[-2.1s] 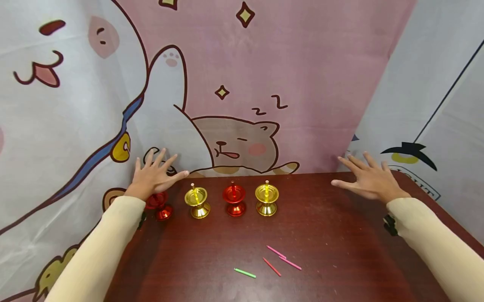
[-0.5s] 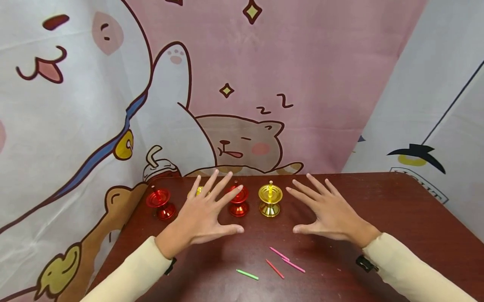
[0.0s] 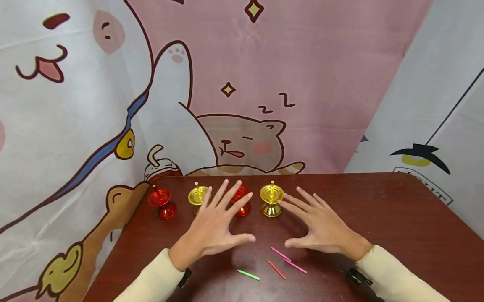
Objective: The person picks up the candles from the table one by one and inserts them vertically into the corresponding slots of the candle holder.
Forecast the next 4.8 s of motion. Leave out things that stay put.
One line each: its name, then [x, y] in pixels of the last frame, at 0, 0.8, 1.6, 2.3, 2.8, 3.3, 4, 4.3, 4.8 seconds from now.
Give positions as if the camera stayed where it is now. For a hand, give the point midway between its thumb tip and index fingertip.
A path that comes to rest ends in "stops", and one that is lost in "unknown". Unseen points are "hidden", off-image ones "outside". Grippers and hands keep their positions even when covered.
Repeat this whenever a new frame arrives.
left hand: [260, 215] [271, 222] [279, 196] [279, 191] [276, 192] stops
right hand: [287, 222] [291, 237] [286, 249] stops

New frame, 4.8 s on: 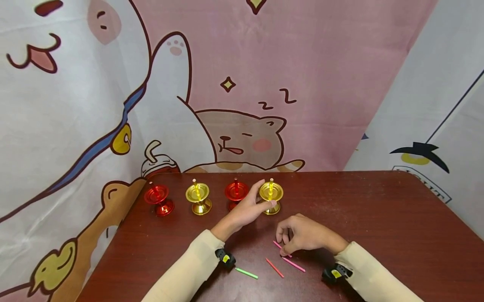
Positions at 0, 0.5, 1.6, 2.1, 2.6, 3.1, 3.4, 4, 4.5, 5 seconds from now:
gold candle holder: [271, 197] [271, 197] [271, 197] [272, 198] [273, 199] [277, 202] [280, 204] [286, 210] stops
pink candle: [281, 247] [283, 245] [286, 245] [290, 236] [286, 223] [287, 207] [290, 200] [294, 189] stops
left hand: [275, 191] [275, 192] [272, 192] [273, 193] [275, 193] [279, 197] [283, 199] [288, 205] stops
right hand: [286, 250] [292, 250] [299, 247] [303, 241] [298, 228] [298, 214] [296, 205] [298, 195] stops

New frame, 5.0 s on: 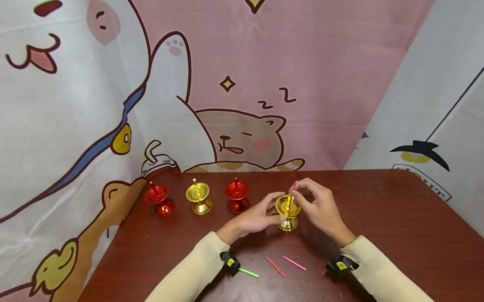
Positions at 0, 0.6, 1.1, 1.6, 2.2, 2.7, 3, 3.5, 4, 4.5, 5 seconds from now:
gold candle holder: [287, 211] [286, 213] [292, 212] [306, 212] [322, 208] [331, 206] stops
red candle holder: [237, 196] [237, 196] [237, 196] [237, 196] [238, 196] [239, 196] [240, 196] [245, 198] [250, 200] [256, 201] [259, 203]
pink candle: [294, 187] [291, 189] [297, 188] [313, 188] [332, 184] [342, 182] stops
left hand: [291, 207] [282, 193] [256, 167] [242, 168] [246, 188] [245, 193] [247, 192] [253, 192] [258, 194] [262, 196] [264, 197]
right hand: [296, 193] [288, 201] [289, 207] [305, 209] [323, 206] [331, 203] [336, 197] [340, 171] [324, 181] [288, 214] [291, 243]

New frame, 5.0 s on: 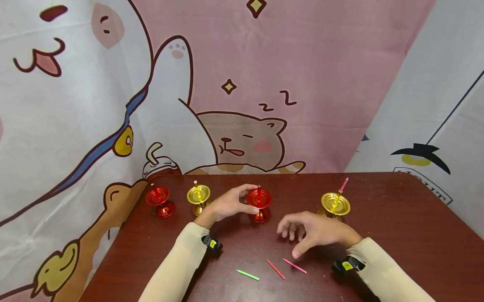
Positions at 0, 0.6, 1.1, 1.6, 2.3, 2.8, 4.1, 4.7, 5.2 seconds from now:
red candle holder: [259, 205] [263, 207] [265, 209] [266, 209] [270, 212] [279, 218] [284, 223] stops
pink candle: [295, 265] [293, 264] [291, 261] [290, 249] [289, 215] [293, 195] [290, 197] stops
left hand: [265, 199] [268, 202] [270, 204] [271, 204] [276, 207] [286, 213] [291, 218] stops
right hand: [292, 245] [301, 265] [306, 261] [305, 253] [298, 223] [296, 205] [294, 204] [293, 202] [285, 212]

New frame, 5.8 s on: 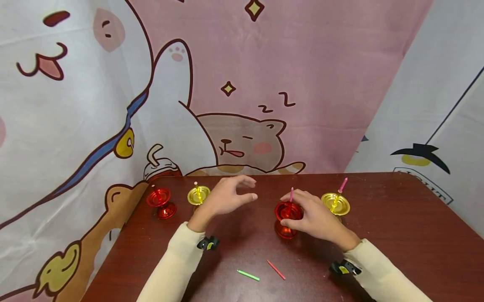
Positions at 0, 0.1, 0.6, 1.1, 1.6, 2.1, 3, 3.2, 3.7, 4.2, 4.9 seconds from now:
red candle holder: [287, 220] [290, 217] [295, 211] [298, 208] [298, 208] [297, 210] [298, 205] stops
gold candle holder: [198, 197] [198, 197] [198, 197] [201, 201] [201, 200] [204, 200] [214, 201] [216, 202] [219, 202] stops
pink candle: [292, 195] [294, 192] [300, 186] [304, 183] stops
red candle: [277, 270] [277, 270] [277, 270] [277, 270] [277, 270] [277, 270] [277, 270] [275, 268] [277, 259] [280, 256] [279, 251]
left hand: [261, 190] [247, 176] [206, 169] [211, 195] [211, 197] [212, 196] [222, 197] [224, 198] [227, 198] stops
right hand: [286, 212] [289, 210] [296, 203] [300, 199] [302, 200] [307, 198] [282, 262] [282, 271] [282, 263] [288, 253] [291, 252]

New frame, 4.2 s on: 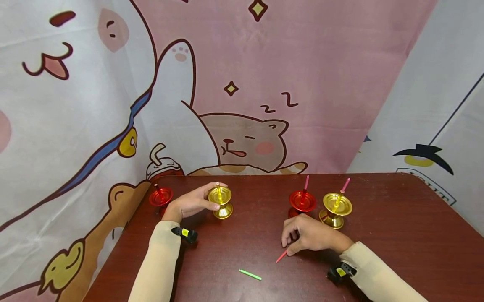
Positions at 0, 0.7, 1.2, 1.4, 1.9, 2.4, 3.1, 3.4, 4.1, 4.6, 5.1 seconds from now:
gold candle holder: [221, 201] [223, 202] [225, 202] [226, 202] [231, 203] [237, 203] [247, 206] [251, 207] [266, 215] [274, 222] [277, 225]
red candle: [282, 256] [281, 251] [274, 244] [273, 239] [273, 221] [278, 209] [285, 204] [287, 202] stops
left hand: [228, 198] [230, 199] [233, 199] [234, 199] [239, 199] [245, 200] [255, 202] [260, 203] [274, 213] [284, 220] [287, 222]
right hand: [290, 253] [293, 252] [286, 245] [283, 239] [283, 227] [286, 218] [288, 210] [289, 208] [288, 207] stops

